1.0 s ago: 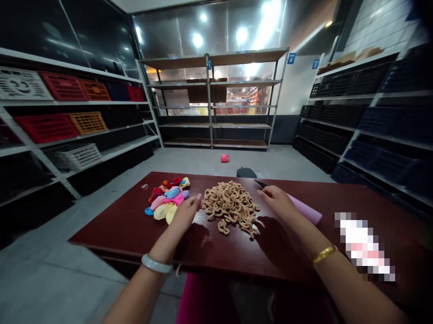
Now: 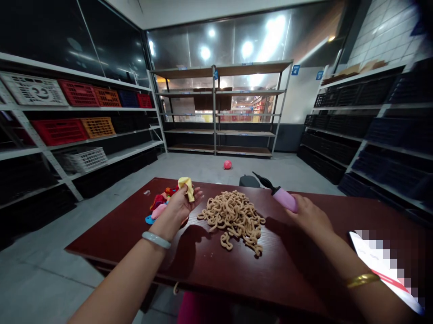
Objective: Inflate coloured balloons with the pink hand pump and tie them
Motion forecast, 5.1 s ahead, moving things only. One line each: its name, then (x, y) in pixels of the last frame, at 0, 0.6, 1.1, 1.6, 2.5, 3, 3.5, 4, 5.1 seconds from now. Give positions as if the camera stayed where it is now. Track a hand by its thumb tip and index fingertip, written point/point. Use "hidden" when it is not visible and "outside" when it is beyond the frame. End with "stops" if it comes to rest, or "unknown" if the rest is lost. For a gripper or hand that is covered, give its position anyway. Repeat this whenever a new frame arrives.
pink hand pump with black nozzle: (286, 200) (257, 193) (253, 199) (254, 199) (254, 199) (257, 199) (256, 199) stops
pale yellow balloon: (186, 187) (211, 177) (208, 182) (216, 181) (218, 177) (223, 178) (221, 179) (220, 180) (218, 176)
left hand: (188, 187)/(193, 185) (214, 176)/(213, 171) (215, 178)/(216, 174) (223, 178)/(224, 177) (220, 174)/(226, 173) (232, 179)/(234, 179) (229, 180)/(230, 178) (230, 178)/(230, 180) (231, 179)/(231, 183)
right hand: (287, 208)/(291, 197) (257, 200)/(258, 187) (257, 207)/(256, 194) (258, 207)/(257, 193) (255, 206)/(253, 194) (257, 206)/(255, 193) (256, 206)/(255, 193) (252, 210)/(254, 195) (258, 209)/(259, 203)

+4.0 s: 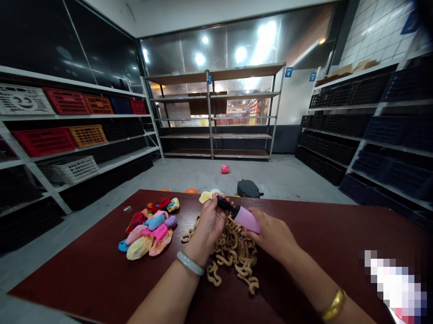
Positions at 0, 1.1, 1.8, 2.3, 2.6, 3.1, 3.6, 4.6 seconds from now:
pink hand pump with black nozzle: (248, 220) (248, 223) (252, 228) (250, 227) (251, 228) (253, 226) (249, 227) (247, 226)
pale yellow balloon: (206, 196) (204, 191) (198, 184) (204, 185) (168, 181) (206, 190) (170, 181) (178, 182)
left hand: (218, 193)/(219, 195) (218, 195)/(219, 199) (213, 191)/(216, 195) (222, 193)/(223, 199) (193, 183)/(191, 188) (227, 197)/(228, 202) (199, 185)/(196, 191) (206, 189)/(204, 194)
right hand: (246, 231)/(248, 211) (252, 230)/(253, 222) (246, 239)/(250, 229) (245, 239)/(245, 225) (250, 242)/(250, 230) (249, 237)/(252, 227) (248, 239)/(250, 227) (244, 234)/(251, 226)

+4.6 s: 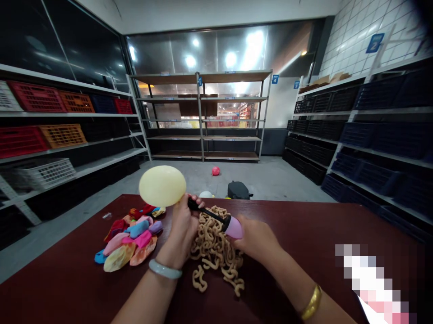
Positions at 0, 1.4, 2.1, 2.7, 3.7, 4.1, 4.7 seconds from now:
pale yellow balloon: (162, 186) (125, 190) (177, 191) (139, 189) (140, 184) (156, 187) (172, 192)
left hand: (193, 192)/(191, 197) (171, 187)/(170, 194) (212, 201)/(213, 207) (178, 189)/(177, 195) (181, 189)/(179, 195) (193, 193)/(192, 199) (211, 200)/(211, 207)

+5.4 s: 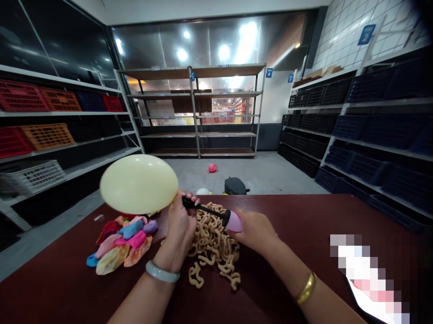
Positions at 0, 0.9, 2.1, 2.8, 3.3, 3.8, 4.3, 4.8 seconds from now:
pale yellow balloon: (139, 184) (118, 180) (126, 187) (155, 190) (122, 184) (130, 187) (160, 184) (105, 190)
left hand: (186, 190)/(185, 196) (173, 187)/(170, 193) (179, 189)/(178, 195) (209, 198)/(209, 203) (177, 187)/(177, 194) (186, 190)/(188, 196) (207, 197)/(208, 202) (166, 186)/(168, 193)

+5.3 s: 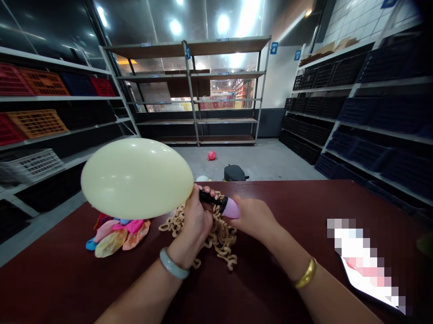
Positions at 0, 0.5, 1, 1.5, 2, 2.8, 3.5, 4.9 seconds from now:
pink hand pump with black nozzle: (231, 209) (227, 208) (229, 208) (229, 209) (231, 209) (238, 208) (234, 209) (278, 214)
pale yellow balloon: (137, 178) (128, 168) (75, 189) (129, 181) (122, 172) (148, 181) (130, 169) (236, 149)
left hand: (200, 183)/(201, 189) (189, 179)/(190, 186) (163, 173)/(169, 181) (201, 184)/(203, 190) (163, 173)/(164, 180) (201, 183)/(206, 189) (187, 181)/(188, 186) (237, 209)/(233, 220)
right hand: (228, 216)/(235, 207) (222, 217)/(228, 204) (227, 217)/(233, 205) (224, 216)/(232, 205) (224, 220)/(230, 203) (226, 217)/(231, 199) (229, 215)/(225, 193) (236, 202)/(227, 198)

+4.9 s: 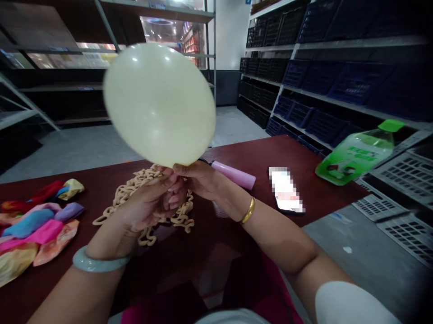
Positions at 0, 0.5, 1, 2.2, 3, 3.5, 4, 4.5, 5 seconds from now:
pale yellow balloon: (160, 105) (200, 96) (159, 103) (114, 115) (72, 120) (140, 67) (106, 96) (139, 113) (134, 123)
left hand: (177, 179)/(175, 192) (186, 178)/(182, 185) (98, 155)/(94, 163) (120, 157)/(128, 163) (115, 158)/(110, 163) (128, 151)/(114, 151) unknown
right hand: (171, 171)/(163, 170) (177, 165)/(179, 162) (148, 183)/(142, 175) (126, 168)/(125, 166) (128, 166)/(141, 176) (133, 155)/(136, 162) (153, 172)/(149, 175) (156, 169)/(153, 169) (164, 164)/(164, 167)

